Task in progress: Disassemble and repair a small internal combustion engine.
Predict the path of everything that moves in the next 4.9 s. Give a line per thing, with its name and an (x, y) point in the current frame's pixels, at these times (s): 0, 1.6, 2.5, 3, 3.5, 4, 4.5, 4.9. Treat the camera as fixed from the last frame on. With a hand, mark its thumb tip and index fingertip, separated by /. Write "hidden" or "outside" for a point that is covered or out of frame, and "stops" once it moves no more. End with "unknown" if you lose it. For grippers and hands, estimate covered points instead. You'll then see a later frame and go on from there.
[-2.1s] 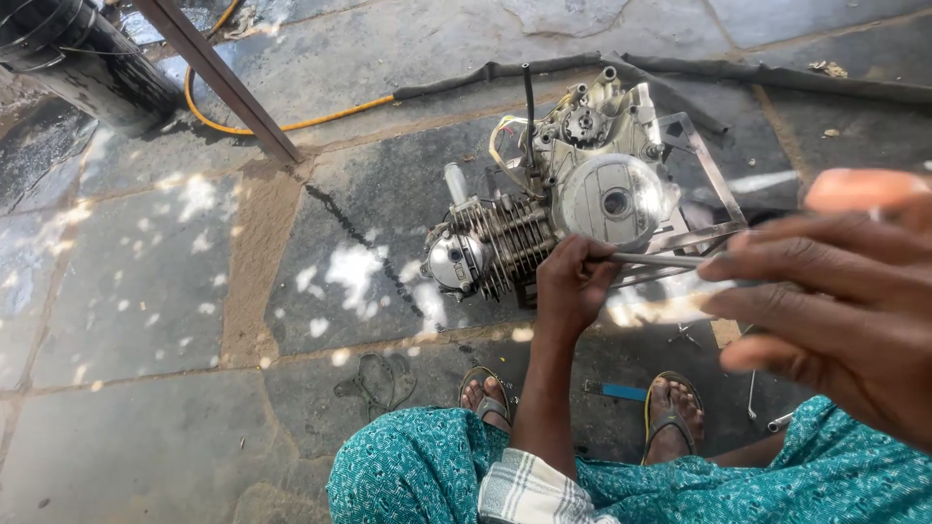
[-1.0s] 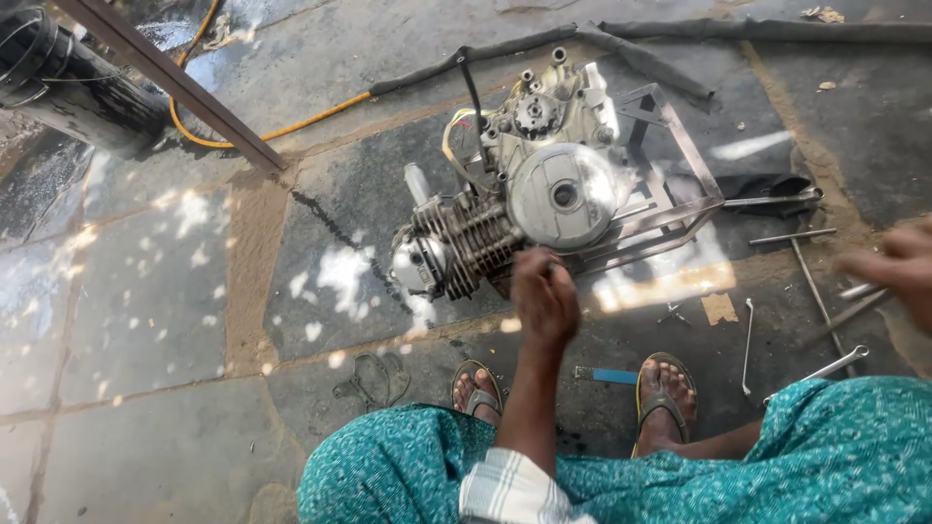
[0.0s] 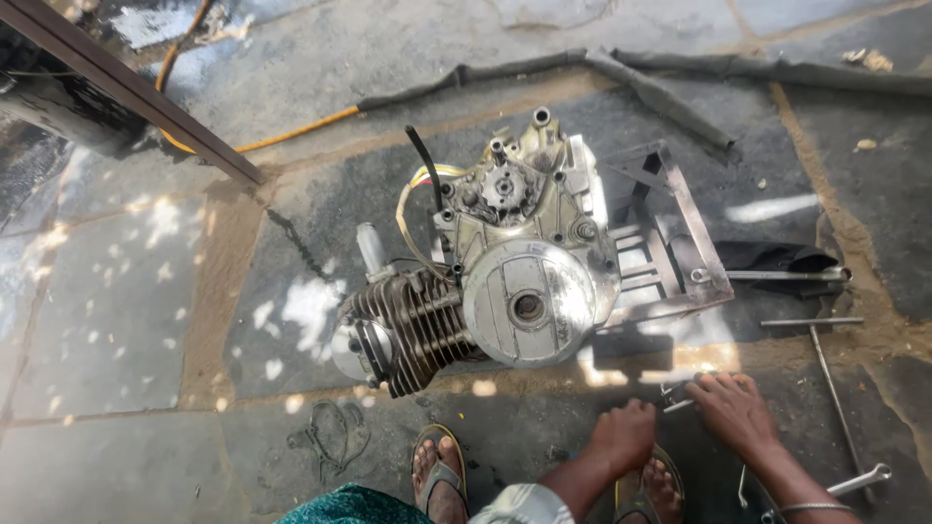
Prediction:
T-handle socket wrench: (721, 422) (724, 457) stops
silver engine side cover: (527, 301) (533, 322) (759, 346) (843, 354) (844, 372) (832, 383) (852, 365) (839, 358)
left hand: (641, 426)/(641, 413) (538, 383)/(498, 299) (444, 320)/(297, 217) (367, 298)/(360, 290) (371, 304)/(364, 297) (376, 278)/(370, 274) (358, 289)/(352, 287) (357, 293)/(354, 292)
right hand: (707, 406)/(690, 387) (600, 345)/(609, 271) unknown

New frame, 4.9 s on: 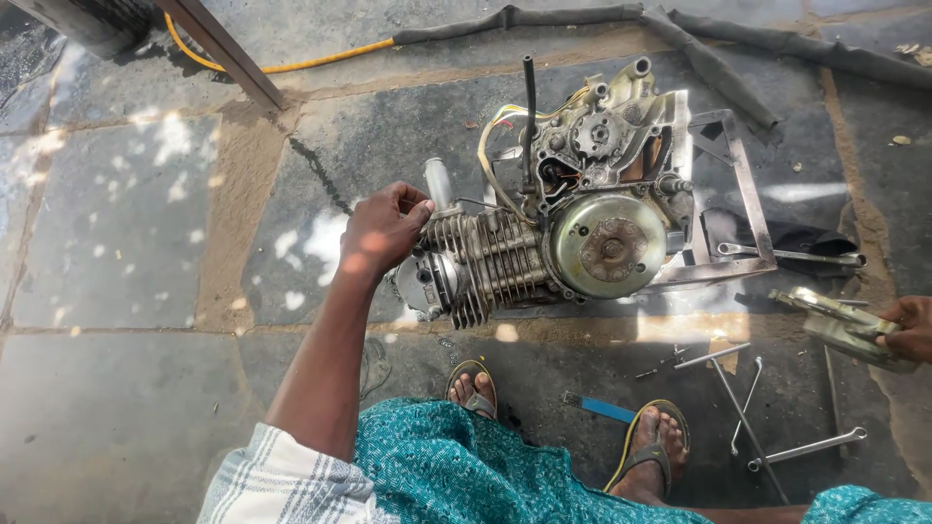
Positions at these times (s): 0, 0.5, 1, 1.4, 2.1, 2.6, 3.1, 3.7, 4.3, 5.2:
silver engine side cover: (849, 327) (845, 326) (841, 322) (849, 329) (835, 333) (853, 336) (816, 317) (807, 372) (792, 387) (801, 414)
round metal flywheel: (609, 246) (609, 246) (609, 246) (609, 246) (616, 241) (613, 237) (591, 226) (605, 226) (605, 226) (612, 239)
left hand: (430, 205)/(421, 206) (440, 207)/(432, 207) (456, 202)/(443, 192) (610, 309)/(609, 177) (602, 309)/(630, 188) (641, 308)/(611, 196) (587, 297)/(609, 183) (605, 287)/(614, 175) (555, 258)/(558, 171) (475, 250)/(455, 216)
right hand: (877, 334)/(878, 320) (877, 338)/(884, 324) (895, 341)/(877, 318) (907, 346)/(886, 328) (910, 355)/(883, 333) (907, 354)/(888, 336) (840, 364)/(834, 357) (779, 426)/(781, 413) (794, 421)/(798, 400) (585, 302)/(650, 206)

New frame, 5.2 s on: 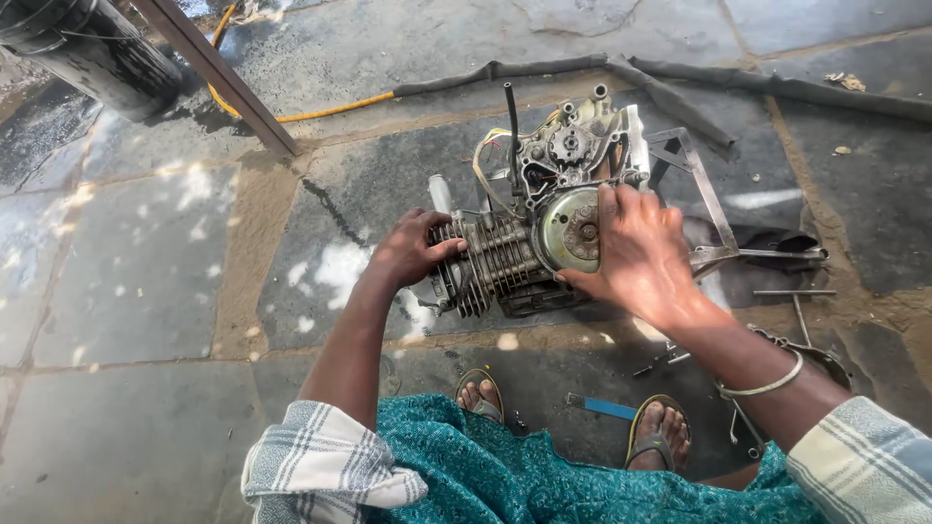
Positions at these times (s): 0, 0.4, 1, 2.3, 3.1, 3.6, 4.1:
small single-cylinder engine: (542, 218) (543, 225) (542, 221) (521, 208) (527, 206) stops
yellow and white wiring harness: (479, 154) (479, 154) (479, 154) (397, 163) (419, 153) (446, 130) (461, 141)
left hand: (465, 247)/(446, 222) (468, 246)/(446, 223) (469, 247)/(445, 225) (462, 220)/(467, 240) (464, 216)/(469, 224) (506, 200)/(501, 198) (539, 185)/(527, 185)
right hand: (563, 280)/(609, 193) (606, 292)/(572, 192) (598, 289)/(577, 190) (570, 284)/(587, 185) (561, 277)/(582, 200) (653, 224)/(668, 206) (688, 218)/(697, 207)

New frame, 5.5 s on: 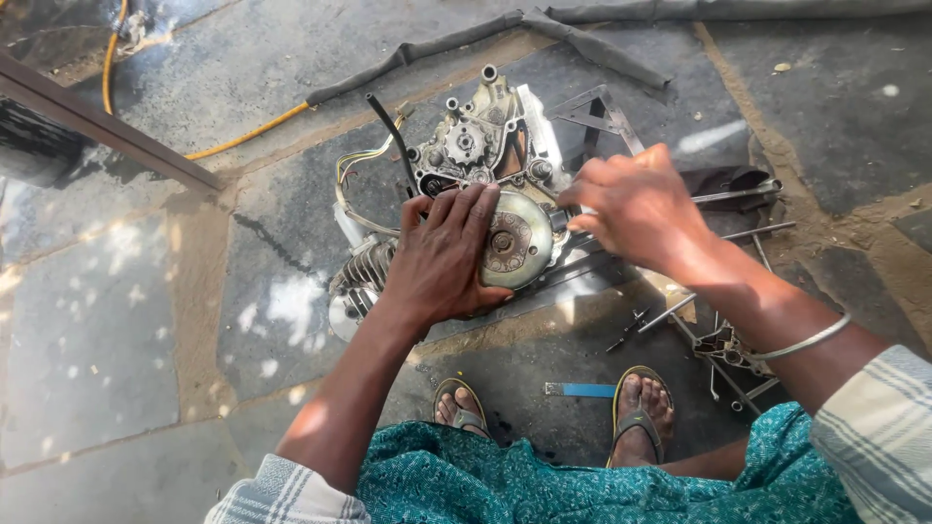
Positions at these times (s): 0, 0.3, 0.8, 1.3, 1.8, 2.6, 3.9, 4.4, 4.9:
left hand: (512, 310)/(488, 186) (517, 310)/(482, 189) (518, 295)/(490, 191) (458, 273)/(430, 200) (343, 176)/(382, 180) (469, 279)/(438, 209) (435, 299)/(401, 214) (429, 305)/(389, 216) (424, 304)/(390, 215)
right hand: (570, 229)/(563, 203) (628, 194)/(623, 189) (627, 235)/(621, 216) (605, 213)/(538, 216) (669, 175)/(556, 203) (620, 323)/(592, 265) (698, 229)/(705, 147) (761, 363)/(791, 327) (777, 379)/(794, 352)

